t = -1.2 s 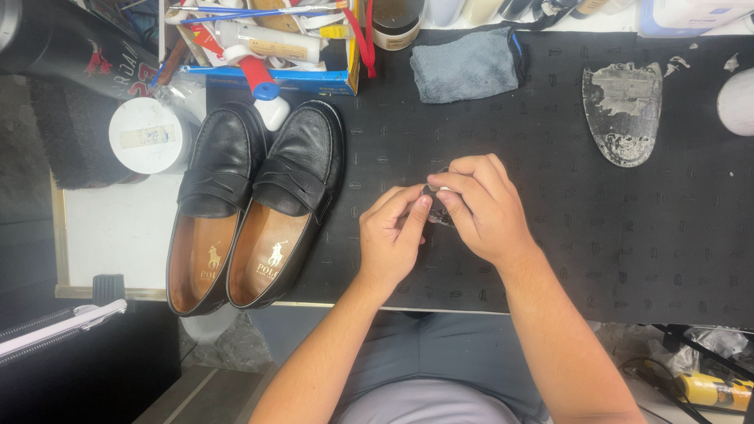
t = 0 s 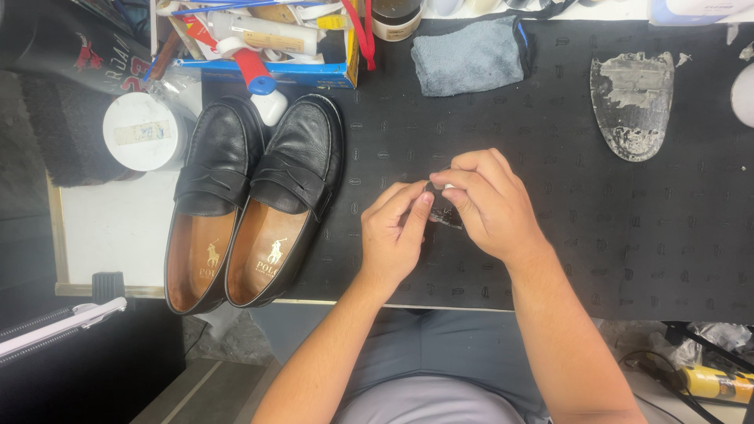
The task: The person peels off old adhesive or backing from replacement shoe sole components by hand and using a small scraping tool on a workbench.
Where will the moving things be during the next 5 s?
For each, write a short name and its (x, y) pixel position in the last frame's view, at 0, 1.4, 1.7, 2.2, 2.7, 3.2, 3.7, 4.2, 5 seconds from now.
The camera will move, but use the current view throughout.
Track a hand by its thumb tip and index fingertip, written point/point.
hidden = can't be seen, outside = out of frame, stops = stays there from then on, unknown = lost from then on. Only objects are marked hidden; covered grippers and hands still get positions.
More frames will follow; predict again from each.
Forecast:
black rubber half sole: (443, 210) (445, 209) (443, 209) (444, 210) (442, 210) (441, 209) (444, 210) (462, 145) (466, 134)
small white scraping tool: (449, 186) (460, 180) (452, 183) (447, 184) (446, 182) (451, 178) (457, 180) (493, 202) (489, 202)
right hand: (441, 192)/(438, 176) (446, 184)/(441, 170) (440, 190)/(439, 174) (443, 188)/(437, 176) (441, 185)/(438, 173) (444, 179)/(437, 169) (446, 182)/(441, 170) (463, 193)/(460, 189) (452, 196)/(463, 198)

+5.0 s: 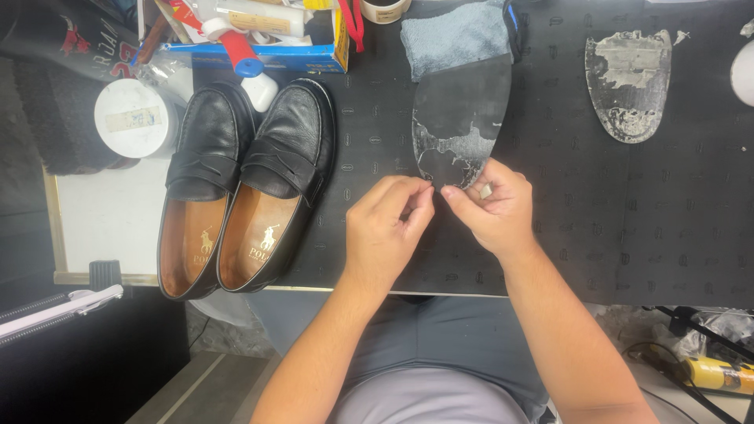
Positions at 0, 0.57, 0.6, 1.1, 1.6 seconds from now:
black rubber half sole: (459, 121) (440, 130) (436, 132) (457, 116) (451, 120)
left hand: (430, 192)/(423, 185) (402, 172)/(393, 164) (392, 165)/(384, 158) (431, 193)/(423, 180) (441, 192)/(424, 154)
right hand: (447, 186)/(458, 187) (446, 200)/(459, 194) (446, 201)/(465, 202) (452, 187)/(454, 156) (448, 190)/(448, 159)

